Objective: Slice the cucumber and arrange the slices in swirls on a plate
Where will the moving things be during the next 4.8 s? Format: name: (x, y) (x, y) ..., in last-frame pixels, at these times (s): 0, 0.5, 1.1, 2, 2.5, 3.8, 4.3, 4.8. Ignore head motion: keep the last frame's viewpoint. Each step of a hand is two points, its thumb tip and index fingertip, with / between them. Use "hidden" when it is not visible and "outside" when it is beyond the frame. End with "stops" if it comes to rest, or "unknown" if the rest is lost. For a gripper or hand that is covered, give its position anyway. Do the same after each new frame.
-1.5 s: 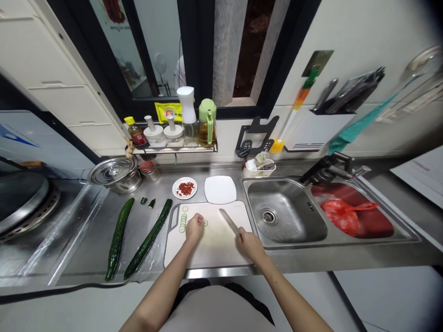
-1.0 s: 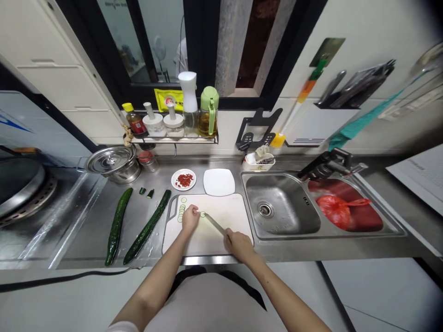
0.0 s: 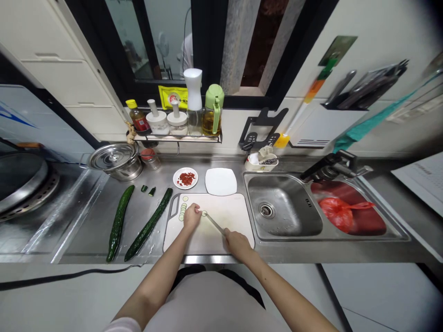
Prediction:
kitchen knife with black handle: (218, 227) (217, 227) (217, 225) (226, 230) (234, 219) stops
thin cucumber slice: (204, 213) (204, 213) (204, 213) (204, 214) (204, 213) (181, 219) (181, 220) hidden
left hand: (199, 212)/(199, 208) (198, 211)/(199, 208) (199, 211)/(199, 208) (200, 213)/(200, 209) (203, 214)/(203, 211) (180, 219)/(180, 217) (178, 220)/(180, 217) (181, 210)/(181, 208)
right hand: (230, 237)/(227, 235) (228, 234)/(224, 233) (228, 235)/(224, 232) (236, 238)/(234, 236) (240, 227)/(241, 227) stops

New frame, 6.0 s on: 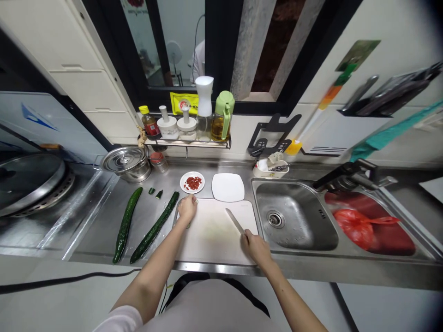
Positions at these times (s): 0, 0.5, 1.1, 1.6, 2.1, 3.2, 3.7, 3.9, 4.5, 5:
kitchen knife with black handle: (238, 226) (238, 227) (231, 234) (228, 237) (226, 235) (225, 234) (226, 235) (227, 236) (229, 240) (232, 239)
thin cucumber slice: (194, 200) (213, 219) stops
left hand: (194, 202)/(195, 201) (212, 218)/(212, 217) (207, 219)/(207, 216) (207, 219)/(208, 215) (207, 219)/(207, 215) (207, 219)/(208, 215) (207, 219)/(207, 215) (207, 219)/(207, 215) (209, 220)/(209, 216) (209, 221)/(211, 219)
right hand: (245, 236)/(246, 237) (245, 236)/(246, 236) (240, 244)/(240, 245) (237, 246)/(237, 247) (237, 246)/(236, 247) (236, 243)/(233, 243) (239, 246)/(235, 245) (240, 248)/(237, 246) (242, 252)/(239, 250) (240, 249)/(241, 250)

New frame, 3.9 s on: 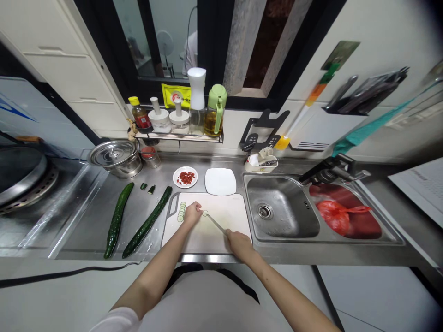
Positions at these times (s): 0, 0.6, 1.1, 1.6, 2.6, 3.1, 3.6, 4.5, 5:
kitchen knife with black handle: (219, 227) (222, 230) (224, 229) (224, 227) (226, 228) (240, 228) (240, 227) (245, 235) (245, 235)
thin cucumber slice: (206, 213) (206, 213) (206, 213) (199, 218) (178, 222) stops
left hand: (200, 212)/(201, 208) (202, 213)/(203, 209) (202, 214)/(204, 211) (197, 218)/(197, 218) (176, 222)/(177, 222) (181, 218)/(181, 216) (199, 206)/(200, 204) (207, 189)/(207, 185) (208, 186)/(208, 184)
right hand: (232, 237)/(229, 236) (234, 241)/(231, 239) (232, 238)/(232, 239) (231, 236)/(232, 239) (233, 236)/(233, 236) (246, 225)/(244, 226) (247, 226)/(250, 222) (243, 191)/(243, 189) (239, 186)/(238, 184)

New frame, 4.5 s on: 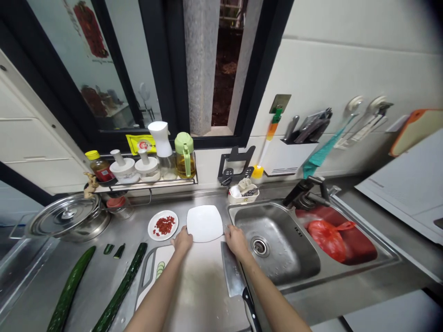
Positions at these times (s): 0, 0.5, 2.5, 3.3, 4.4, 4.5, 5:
white square plate: (205, 223) (206, 222) (193, 284) stops
thin cucumber slice: (152, 300) (152, 300) (152, 300) (152, 300) (149, 302) (147, 303) (171, 299)
left hand: (188, 235)/(188, 229) (189, 231)/(189, 228) (169, 307)/(169, 292) (156, 308)/(154, 298) (149, 301)/(150, 301) (149, 299)/(149, 299) (171, 294)/(169, 288)
right hand: (228, 231)/(228, 228) (223, 224)/(222, 221) (221, 289)/(219, 277) (218, 285)/(222, 273) (215, 291)/(214, 280) (214, 291)/(212, 281) (178, 293)/(176, 291)

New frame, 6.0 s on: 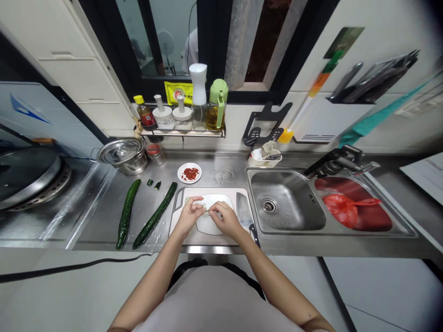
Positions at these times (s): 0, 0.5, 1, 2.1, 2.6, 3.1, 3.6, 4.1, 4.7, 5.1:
thin cucumber slice: (207, 211) (208, 211) (210, 211) (214, 198) stops
left hand: (207, 208)/(203, 199) (209, 209)/(205, 199) (210, 209)/(208, 200) (211, 199)/(214, 193) stops
right hand: (211, 211)/(210, 214) (210, 211)/(211, 215) (213, 211)/(213, 215) (217, 199)/(218, 201) stops

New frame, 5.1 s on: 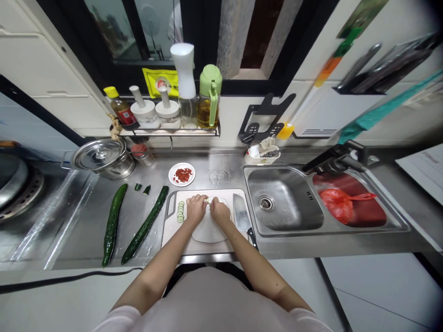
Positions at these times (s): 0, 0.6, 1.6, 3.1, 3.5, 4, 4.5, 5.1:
thin cucumber slice: (180, 220) (180, 220) (178, 222) (199, 220) (200, 223) (200, 224) (200, 223) (208, 220)
left hand: (207, 201)/(208, 199) (174, 218)/(174, 215) (177, 223)/(177, 223) (198, 222)/(197, 218) (195, 217)/(199, 214) (202, 222)/(196, 210) (199, 220)/(196, 209) (206, 219)/(202, 218)
right hand: (213, 203)/(213, 203) (226, 213)/(225, 214) (224, 221)/(223, 222) (201, 217)/(203, 220) (204, 219)/(203, 221) (204, 221)/(205, 223) (203, 219)/(205, 223) (209, 217)/(214, 220)

